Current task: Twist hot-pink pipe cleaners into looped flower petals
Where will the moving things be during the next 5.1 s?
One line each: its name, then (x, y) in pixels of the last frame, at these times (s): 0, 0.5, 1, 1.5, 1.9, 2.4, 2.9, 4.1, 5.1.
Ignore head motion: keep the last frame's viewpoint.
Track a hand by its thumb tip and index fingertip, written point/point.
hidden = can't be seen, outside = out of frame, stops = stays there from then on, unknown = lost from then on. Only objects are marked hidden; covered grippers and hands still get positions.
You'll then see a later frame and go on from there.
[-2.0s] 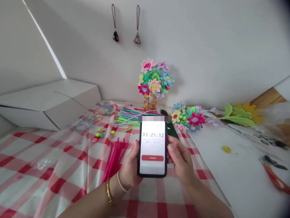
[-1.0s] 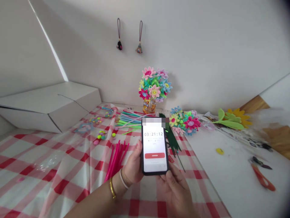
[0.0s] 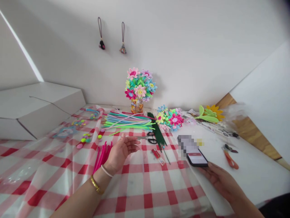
hot-pink pipe cleaner: hidden hidden hidden hidden (98, 161) (139, 153) (141, 157) (134, 142) (135, 144)
left hand: (126, 134)/(137, 139) (125, 134)/(134, 137) (134, 138)/(131, 148) (97, 165)/(90, 168) (96, 158)/(95, 160) (141, 151)/(138, 153) (143, 156)/(141, 156) (132, 134)/(132, 137) (133, 135)/(133, 137)
right hand: (206, 163)/(203, 160) (212, 161)/(209, 159) (172, 155)/(175, 169) (142, 150)/(142, 153) (139, 149)/(139, 153) (143, 141)/(141, 142) (149, 137)/(149, 138) (139, 149)/(140, 152) (136, 151)/(137, 154)

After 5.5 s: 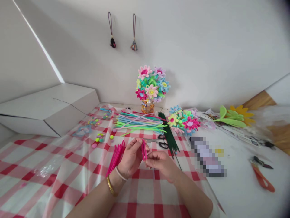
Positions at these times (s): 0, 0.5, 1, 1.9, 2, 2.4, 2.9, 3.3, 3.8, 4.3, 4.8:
hot-pink pipe cleaner: (144, 151) (145, 151) (149, 160) (151, 157) (152, 158) (151, 159) (151, 157) (152, 158) (151, 156) (150, 157) (148, 161)
left hand: (143, 140)/(143, 142) (143, 140)/(146, 143) (153, 149)/(152, 152) (154, 153)/(155, 154) (154, 154)/(157, 156) (155, 155)/(157, 157) (154, 154)/(155, 157) (154, 156)/(155, 157) (152, 154)/(153, 156) (152, 154)/(153, 157) (151, 157)/(152, 159)
right hand: (146, 161)/(145, 162) (151, 154)/(148, 149) (154, 151)/(153, 154) (156, 150)/(153, 146) (156, 150)/(153, 148) (156, 150)/(154, 148) (157, 148)/(155, 148) (158, 148)/(156, 149) (161, 148)/(160, 142) (158, 150)/(163, 136) (157, 154)/(155, 143)

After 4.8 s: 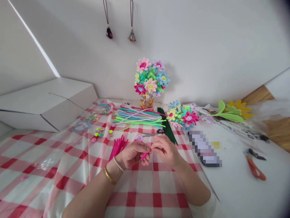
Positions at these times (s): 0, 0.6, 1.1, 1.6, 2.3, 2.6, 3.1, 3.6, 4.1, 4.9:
hot-pink pipe cleaner: (146, 154) (146, 155) (150, 145) (150, 144) (150, 139) (150, 143) (150, 144) (152, 148) (148, 143) (151, 146)
left hand: (150, 150)/(151, 152) (151, 150)/(151, 152) (150, 146)/(151, 150) (150, 145)/(154, 146) (150, 141)/(150, 140) (150, 141)/(150, 141) (150, 143)/(151, 143) (153, 148)/(154, 151) (149, 140)/(149, 140) (152, 142)/(151, 143)
right hand: (155, 147)/(154, 136) (154, 148)/(152, 146) (153, 144)/(152, 145) (154, 143)/(154, 144) (156, 141)/(161, 137) (154, 144)/(160, 140) (152, 147)/(157, 143) (158, 140)/(159, 139) (152, 144)/(154, 142) (154, 146)/(153, 145)

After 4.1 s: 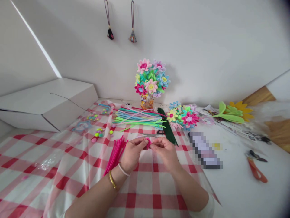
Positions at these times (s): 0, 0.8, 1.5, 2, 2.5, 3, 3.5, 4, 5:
hot-pink pipe cleaner: (148, 144) (151, 146) (150, 145) (150, 146) (150, 148) (149, 149) (149, 149) (153, 147) (152, 146)
left hand: (149, 141)/(149, 141) (152, 143)/(151, 144) (151, 143)/(152, 143) (151, 144)/(152, 144) (152, 152)/(151, 154) (150, 150)/(150, 151) (150, 151)/(149, 153) (151, 149)/(154, 149) (151, 145)/(151, 148)
right hand: (152, 145)/(154, 142) (154, 146)/(153, 146) (153, 145)/(153, 146) (153, 145)/(152, 147) (154, 149)/(148, 149) (152, 150)/(147, 149) (151, 151)/(150, 154) (154, 147)/(157, 152) (155, 145)/(154, 149)

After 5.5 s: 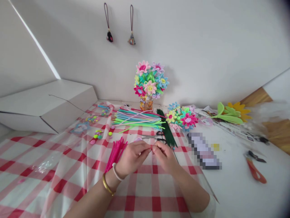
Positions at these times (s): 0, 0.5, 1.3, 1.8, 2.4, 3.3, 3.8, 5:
hot-pink pipe cleaner: (151, 147) (148, 147) (149, 143) (149, 146) (146, 146) (146, 144) (147, 147) (148, 149)
left hand: (151, 151)/(153, 150) (149, 145)/(149, 149) (147, 143)/(148, 144) (147, 143)/(146, 148) (145, 139)/(145, 148) (146, 142)/(147, 147) (146, 141)/(146, 146) (148, 144)/(147, 149)
right hand: (153, 147)/(154, 155) (154, 147)/(150, 144) (154, 143)/(151, 145) (152, 147)/(151, 147) (149, 149)/(149, 150) (149, 147)/(147, 150) (150, 146)/(149, 146) (150, 147)/(149, 150)

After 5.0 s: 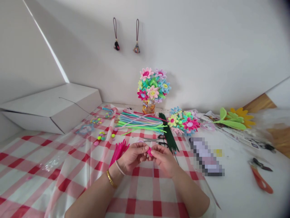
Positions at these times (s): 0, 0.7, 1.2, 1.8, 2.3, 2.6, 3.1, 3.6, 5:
hot-pink pipe cleaner: (150, 151) (148, 148) (149, 146) (148, 144) (146, 147) (146, 147) hidden hidden hidden
hot-pink pipe cleaner: hidden hidden hidden hidden hidden (124, 160) (139, 172) (140, 168) (144, 147)
left hand: (149, 146)/(149, 152) (146, 144)/(146, 145) (142, 139)/(143, 143) (124, 149)/(120, 150) (121, 153)/(122, 152) (125, 152)/(122, 154) (145, 165)/(144, 165) (147, 160)/(150, 158) (144, 143)/(142, 145)
right hand: (152, 150)/(151, 153) (151, 149)/(150, 151) (152, 147)/(151, 150) (153, 145)/(150, 145) (150, 148)/(148, 148) (151, 146)/(149, 147) (151, 148)/(148, 147) (155, 150)/(156, 148) (155, 145)/(155, 145)

